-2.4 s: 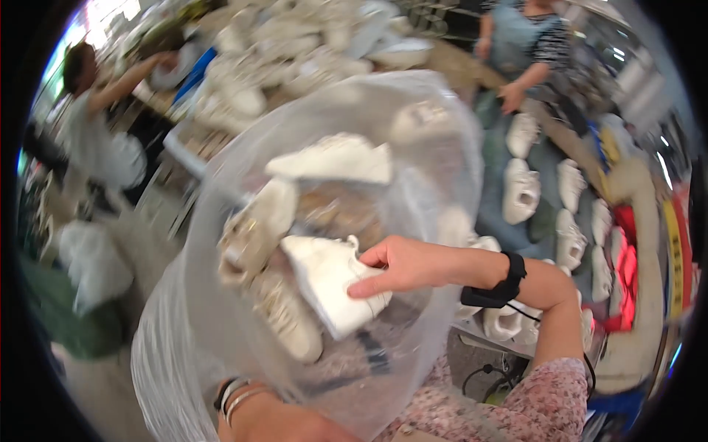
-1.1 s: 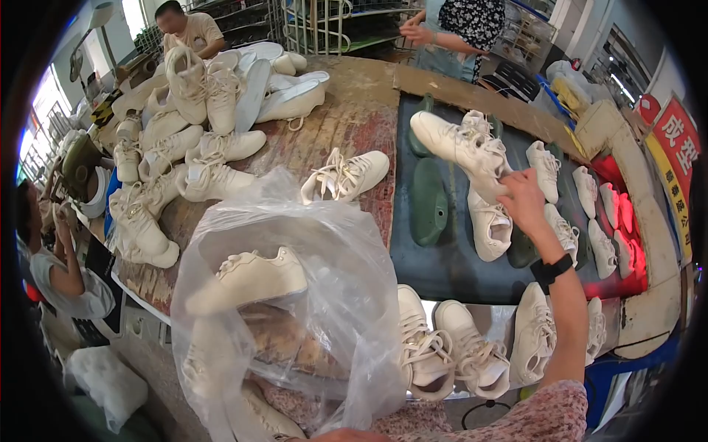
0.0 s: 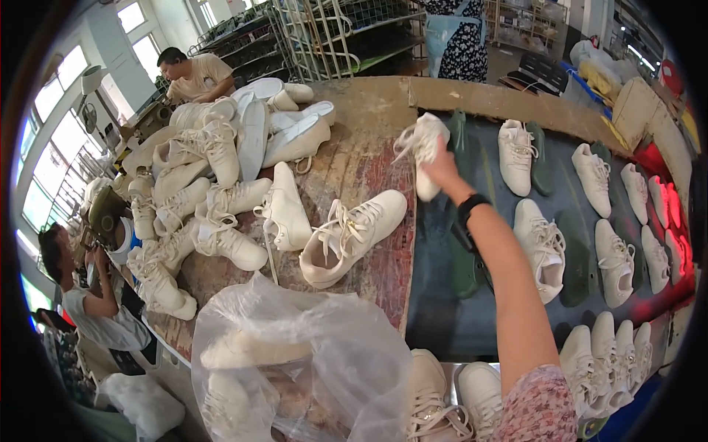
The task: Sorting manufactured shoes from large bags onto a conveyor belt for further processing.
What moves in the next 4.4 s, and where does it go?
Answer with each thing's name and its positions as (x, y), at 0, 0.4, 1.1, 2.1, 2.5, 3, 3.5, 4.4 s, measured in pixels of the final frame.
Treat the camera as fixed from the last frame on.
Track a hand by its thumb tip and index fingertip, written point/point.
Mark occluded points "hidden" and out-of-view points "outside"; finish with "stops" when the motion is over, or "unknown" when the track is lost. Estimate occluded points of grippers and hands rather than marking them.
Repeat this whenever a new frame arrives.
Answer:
large clear plastic bag: (299, 365) (278, 353) (222, 412) (253, 350) (276, 331) (275, 329) (275, 323) (292, 355)
cream sneaker: (427, 155) (447, 150) stops
cream sneaker: (352, 236) (352, 236) (348, 231) (444, 238) (443, 240) (449, 239) (453, 237) (463, 230)
right hand: (426, 164)/(441, 136) (400, 181)/(393, 169) (324, 279)/(327, 258) (457, 292)/(459, 278) (455, 298)/(460, 288) (459, 308)/(466, 292) (463, 307)/(470, 289) (478, 294)/(481, 283)

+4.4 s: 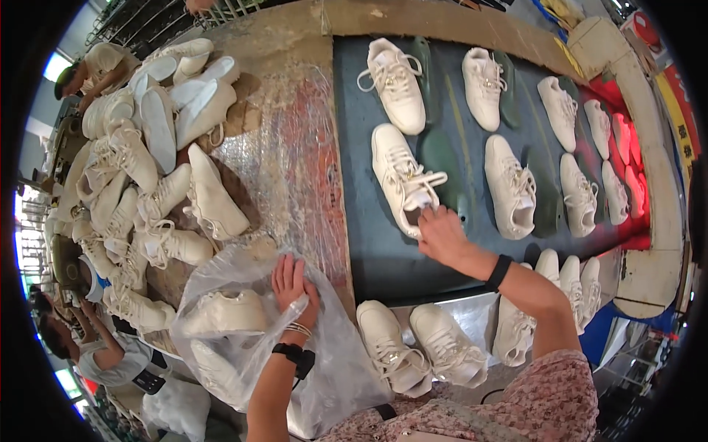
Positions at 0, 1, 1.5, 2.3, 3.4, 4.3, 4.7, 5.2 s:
large clear plastic bag: (271, 337) outside outside outside outside hidden hidden outside
cream sneaker: (403, 180) (430, 385) stops
cream sneaker: (225, 314) (225, 314) (225, 314) (225, 314) (225, 314) (225, 314) (225, 314) (344, 339)
pair of cream sneakers: (420, 346) (437, 341) (422, 353) outside outside outside outside outside
right hand: (426, 238)/(428, 228) (468, 361)/(475, 350) (417, 366)/(442, 353) outside outside outside/(398, 432) (380, 441)/(373, 423) (351, 387)/(356, 367)

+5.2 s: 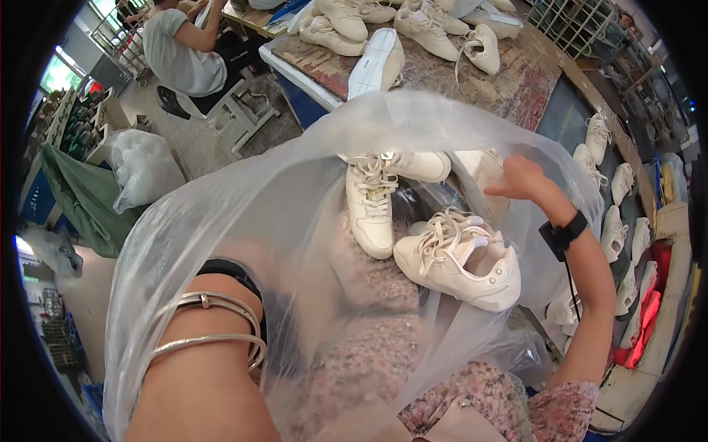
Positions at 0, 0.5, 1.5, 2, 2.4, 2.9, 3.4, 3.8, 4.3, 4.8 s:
large clear plastic bag: (337, 260) (349, 260) hidden hidden (351, 256) (354, 260) (390, 258) (350, 250) (378, 259) (372, 219)
cream sneaker: (482, 177) (456, 125) (461, 110) (463, 101) (462, 177) (463, 180) (459, 186) stops
cream sneaker: (400, 165) (400, 165) (429, 222) (418, 199) stops
cream sneaker: (372, 208) (372, 208) (372, 208) (372, 208) (372, 208) (372, 208) (370, 203) (381, 165) (469, 147) (478, 153)
right hand: (490, 191)/(510, 176) (461, 140)/(472, 123) (449, 170)/(417, 166) (489, 149)/(486, 150) (481, 152)/(473, 142) (482, 164)/(471, 153) (379, 237)/(349, 238) (420, 117)/(414, 107) (437, 135)/(444, 103) (493, 177)/(482, 132)

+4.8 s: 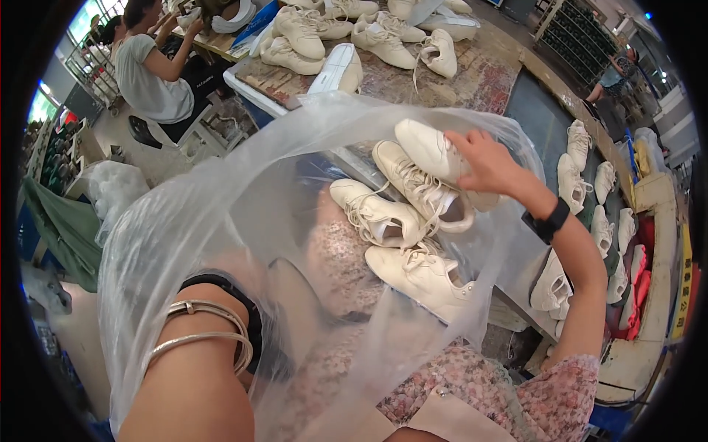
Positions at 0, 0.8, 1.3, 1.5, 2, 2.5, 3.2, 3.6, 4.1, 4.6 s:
large clear plastic bag: (315, 254) (425, 244) (561, 247) (578, 257) (608, 226) (517, 225) (520, 265) (508, 252) (458, 245) (464, 304)
cream sneaker: (445, 161) (453, 156) (482, 180) stops
pair of cream sneakers: hidden hidden (592, 318) (579, 325) (578, 328) (581, 257) (418, 203) stops
pair of cream sneakers: (553, 285) (553, 285) (553, 285) (553, 285) (553, 285) (553, 285) (553, 285) (581, 279) (616, 221) (508, 350)
right hand: (462, 184)/(447, 140) (455, 181)/(453, 146) (600, 309)/(606, 307) (582, 343)/(584, 346) (579, 333)/(586, 336) (617, 289)/(627, 257) (551, 241)/(546, 229) (559, 290)/(571, 290) (609, 250)/(615, 246) (494, 295)/(496, 269)

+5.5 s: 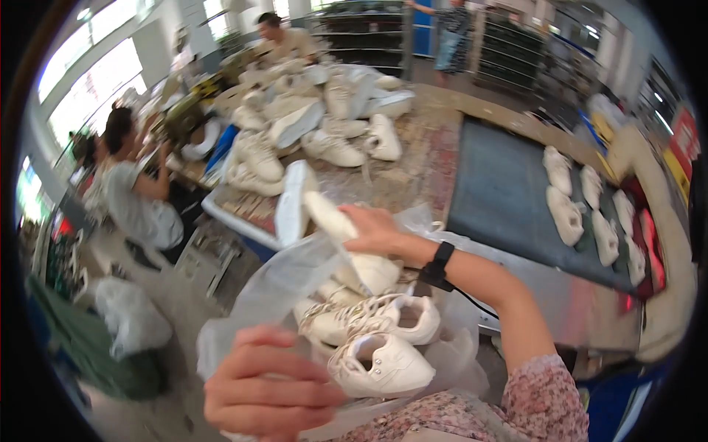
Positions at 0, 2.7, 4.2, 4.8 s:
large clear plastic bag: (337, 326) (198, 282) (131, 283) (81, 262)
left hand: (307, 437)/(325, 417) (215, 277)/(224, 271) (116, 301)/(123, 300) (71, 263)/(73, 264)
right hand: (353, 244)/(347, 208) (117, 199)/(147, 198) (123, 283)/(136, 294) (76, 277)/(75, 283)

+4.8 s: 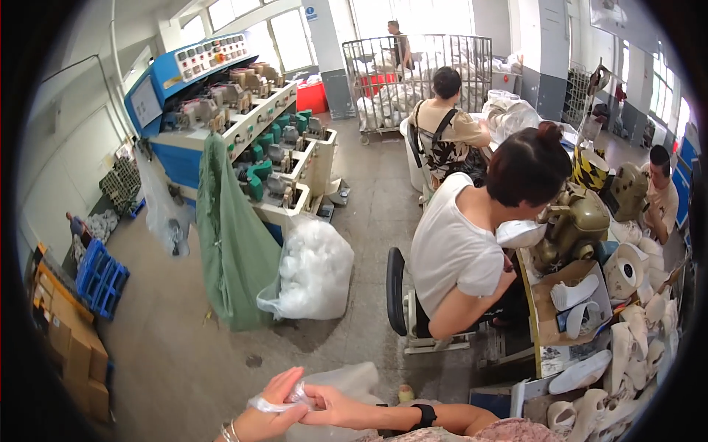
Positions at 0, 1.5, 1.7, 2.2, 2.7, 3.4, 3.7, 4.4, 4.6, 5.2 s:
large clear plastic bag: (326, 403) (338, 146) (342, 147) (354, 129) (362, 125) (363, 110) (348, 106) hidden hidden hidden
left hand: (304, 409)/(301, 380) (333, 111)/(336, 117) (341, 119)/(343, 125) (353, 113)/(356, 116) (358, 109)/(361, 112) (369, 100)/(370, 101) (356, 107)/(354, 107) (359, 136)/(360, 140) (364, 134)/(365, 138) (407, 151)/(410, 155)
right hand: (298, 416)/(287, 404) (376, 152)/(382, 148) (394, 170)/(396, 168) (402, 146)/(405, 150) (417, 131)/(418, 135) (391, 127)/(391, 133) (391, 130)/(391, 134) (390, 132)/(392, 134) (390, 134)/(393, 137) (370, 169)/(374, 173)

